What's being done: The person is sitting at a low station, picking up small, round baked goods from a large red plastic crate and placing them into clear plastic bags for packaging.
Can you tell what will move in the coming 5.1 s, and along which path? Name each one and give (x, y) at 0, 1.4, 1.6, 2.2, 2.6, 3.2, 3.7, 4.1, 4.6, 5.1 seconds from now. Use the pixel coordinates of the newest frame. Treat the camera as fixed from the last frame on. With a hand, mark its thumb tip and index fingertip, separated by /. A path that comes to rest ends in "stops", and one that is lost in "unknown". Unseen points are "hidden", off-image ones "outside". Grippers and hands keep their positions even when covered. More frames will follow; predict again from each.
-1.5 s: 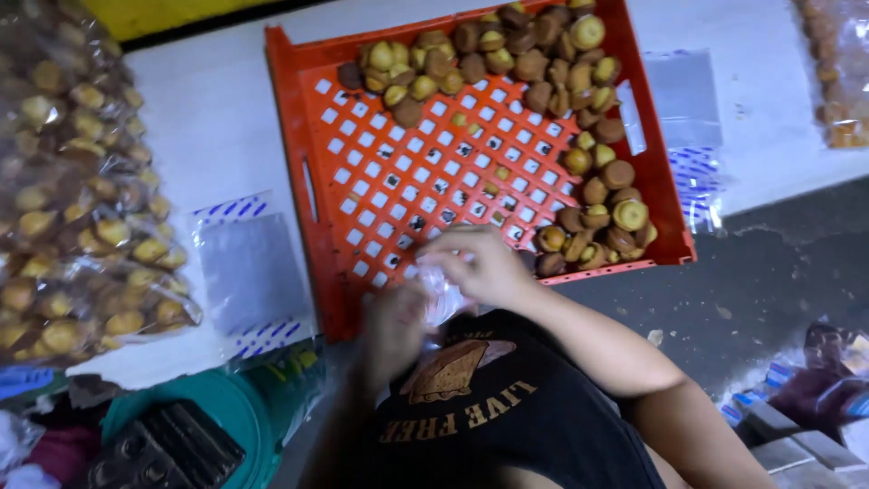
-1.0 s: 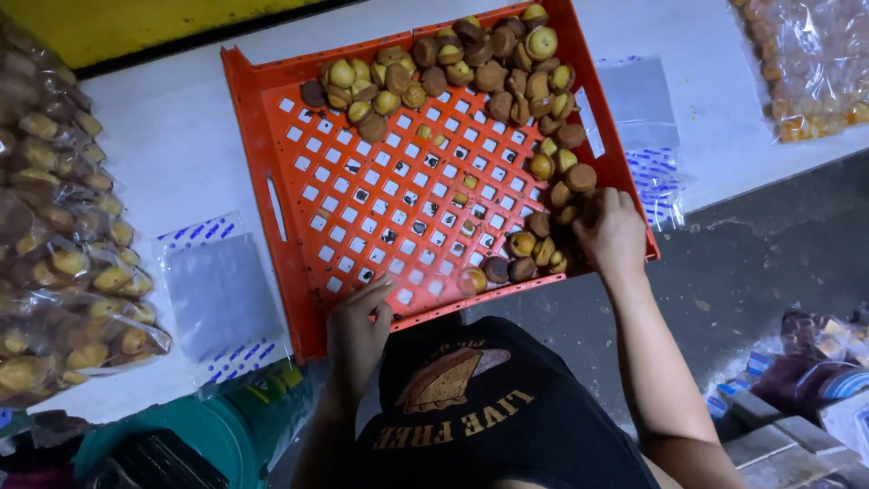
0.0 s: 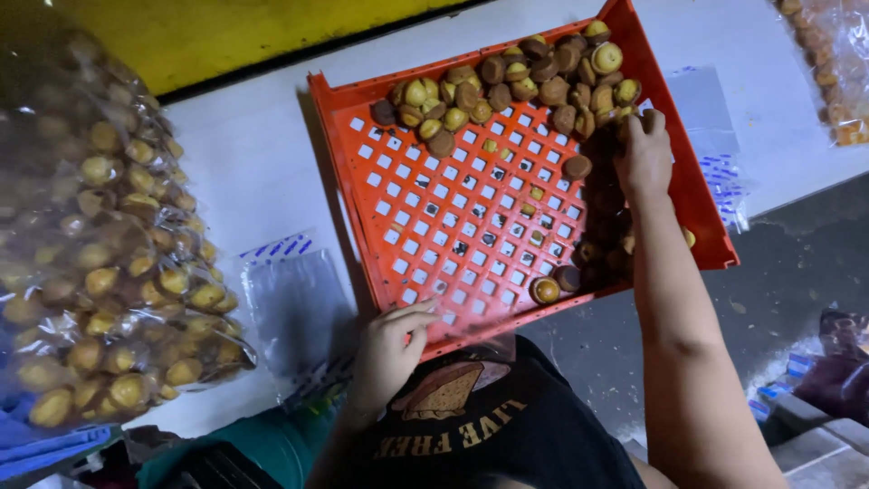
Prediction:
small clear plastic bag: (468, 326) (527, 268) (541, 249) (537, 246) (511, 253) (441, 270) (401, 263) (340, 285) (140, 321) hidden
small clear plastic bag: hidden hidden hidden hidden hidden hidden hidden hidden (272, 330) (310, 300)
handful of small round cakes: (625, 132) (533, 262) (546, 254) (540, 257) (505, 266) (420, 280) (364, 290) (323, 297) (114, 343) hidden
small round brown cake: hidden hidden hidden (596, 135) (539, 202) (501, 195) hidden hidden hidden hidden
left hand: (419, 327)/(440, 317) (519, 281)/(538, 234) (519, 269)/(529, 227) (513, 268)/(525, 227) (492, 271)/(508, 228) (408, 282)/(432, 226) (374, 291)/(400, 237) (303, 267)/(325, 261) (129, 307)/(148, 302) (349, 328)/(338, 324)
right hand: (625, 155)/(628, 110) (545, 259)/(535, 242) (620, 163)/(613, 147) (605, 158)/(589, 138) (549, 210)/(539, 188) (505, 214)/(506, 186) (423, 274)/(425, 254) (367, 285)/(378, 258) (360, 281)/(344, 274) (454, 281)/(444, 272)

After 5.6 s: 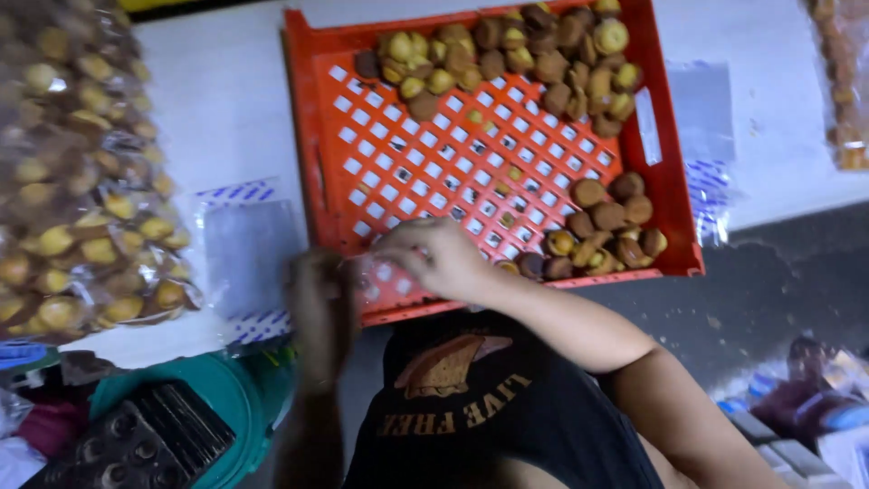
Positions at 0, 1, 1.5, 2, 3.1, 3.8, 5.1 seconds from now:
small clear plastic bag: (369, 276) (439, 287) (393, 293) (414, 270) (463, 206) (455, 227) (256, 259)
handful of small round cakes: (604, 204) (589, 169) (596, 99) (549, 68) (450, 207) (455, 245) (235, 268)
left hand: (356, 273)/(354, 260) (389, 287)/(413, 280) (343, 289)/(371, 283) (372, 265)/(400, 255) (503, 246)/(514, 228) (430, 237)/(453, 199) (219, 298)/(220, 249)
right hand: (382, 250)/(377, 255) (581, 185)/(597, 159) (585, 116)/(601, 90) (537, 85)/(549, 57) (455, 228)/(454, 197) (486, 233)/(476, 228) (288, 261)/(266, 245)

